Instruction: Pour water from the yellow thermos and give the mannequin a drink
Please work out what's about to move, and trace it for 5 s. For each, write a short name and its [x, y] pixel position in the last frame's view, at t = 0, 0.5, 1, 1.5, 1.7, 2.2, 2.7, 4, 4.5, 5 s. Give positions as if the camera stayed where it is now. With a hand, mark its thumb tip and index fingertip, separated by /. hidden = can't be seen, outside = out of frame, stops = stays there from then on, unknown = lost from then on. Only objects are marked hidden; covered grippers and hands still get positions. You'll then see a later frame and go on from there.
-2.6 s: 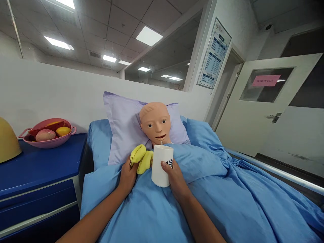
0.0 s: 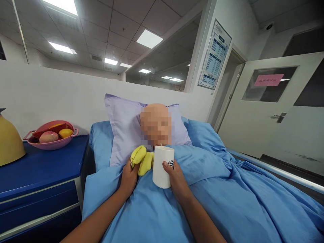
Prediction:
white cup with black pattern: [163, 167] [165, 165] [163, 167] [163, 167] [165, 167] [171, 166] [175, 164] stops
yellow cloth: [142, 160] [142, 160] [142, 160] [142, 160] [143, 159] [159, 139] [169, 140] [174, 139] [167, 141] [167, 139]
left hand: [139, 160]/[139, 155] [139, 160]/[139, 155] [139, 160]/[139, 155] [139, 160]/[139, 155] [140, 158]/[139, 154] [152, 144]/[158, 133] [171, 145]/[176, 138] [168, 141]/[180, 138] [166, 150]/[176, 146] [171, 148]/[176, 144]
right hand: [163, 160]/[160, 156] [165, 158]/[163, 154] [161, 160]/[160, 156] [161, 160]/[160, 156] [164, 160]/[164, 155] [170, 160]/[170, 156] [178, 158]/[175, 150] stops

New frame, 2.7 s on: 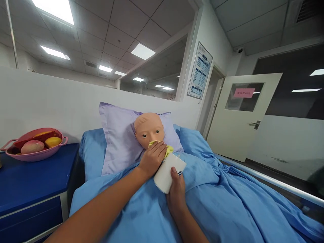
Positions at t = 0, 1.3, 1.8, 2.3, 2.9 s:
left hand: [165, 154]/[169, 146] [162, 150]/[173, 146] [160, 159]/[170, 154] [165, 157]/[170, 152] [167, 151]/[171, 148]

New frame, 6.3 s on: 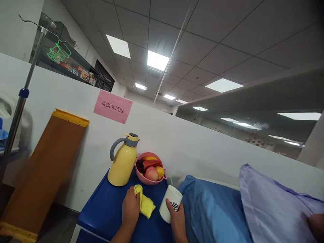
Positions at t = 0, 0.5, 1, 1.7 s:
white cup with black pattern: [171, 204] [165, 199] [166, 200] [164, 196]
right hand: [167, 198]/[172, 197] [161, 199]/[168, 192] [161, 202]/[168, 191] [168, 207]/[169, 193]

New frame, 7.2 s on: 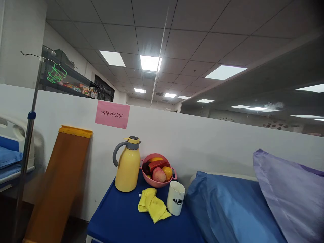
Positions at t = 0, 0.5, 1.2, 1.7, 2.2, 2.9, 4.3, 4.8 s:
white cup with black pattern: [176, 198] [176, 198] [175, 197] [176, 198] [165, 207] outside outside outside
yellow thermos: [128, 166] [128, 166] [127, 167] [122, 175] [119, 166] [100, 185] hidden [115, 179]

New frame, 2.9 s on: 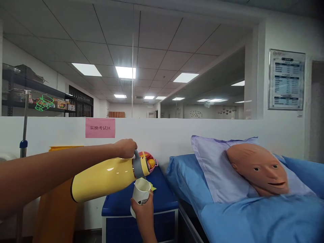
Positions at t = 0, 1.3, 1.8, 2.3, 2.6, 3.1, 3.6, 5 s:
white cup with black pattern: [140, 198] [138, 210] [141, 214] [144, 218] [146, 217] [147, 221] [149, 220] [155, 223]
yellow thermos: [109, 178] hidden [118, 170] [122, 170] [124, 169] [128, 170] [130, 169] [133, 172]
right hand: [134, 197]/[145, 187] [131, 210]/[140, 196] [133, 214]/[144, 197] [137, 215]/[146, 201] [140, 215]/[150, 201] [141, 216]/[150, 204] [141, 214]/[152, 202] [149, 217]/[158, 203]

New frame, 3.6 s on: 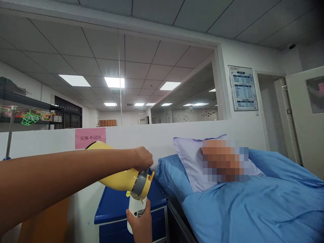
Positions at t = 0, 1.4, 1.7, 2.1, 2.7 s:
white cup with black pattern: [137, 213] [142, 214] [141, 216] [140, 218] [138, 219]
yellow thermos: [120, 172] [124, 175] [123, 177] [122, 180] [120, 181]
left hand: [142, 168]/[143, 167] [147, 169]/[148, 167] [146, 170]/[146, 168] [144, 172]/[145, 171] [142, 175]/[143, 174]
right hand: [130, 207]/[139, 197] [136, 209]/[145, 197] [135, 211]/[144, 200] [134, 213]/[142, 202] [131, 215]/[140, 203]

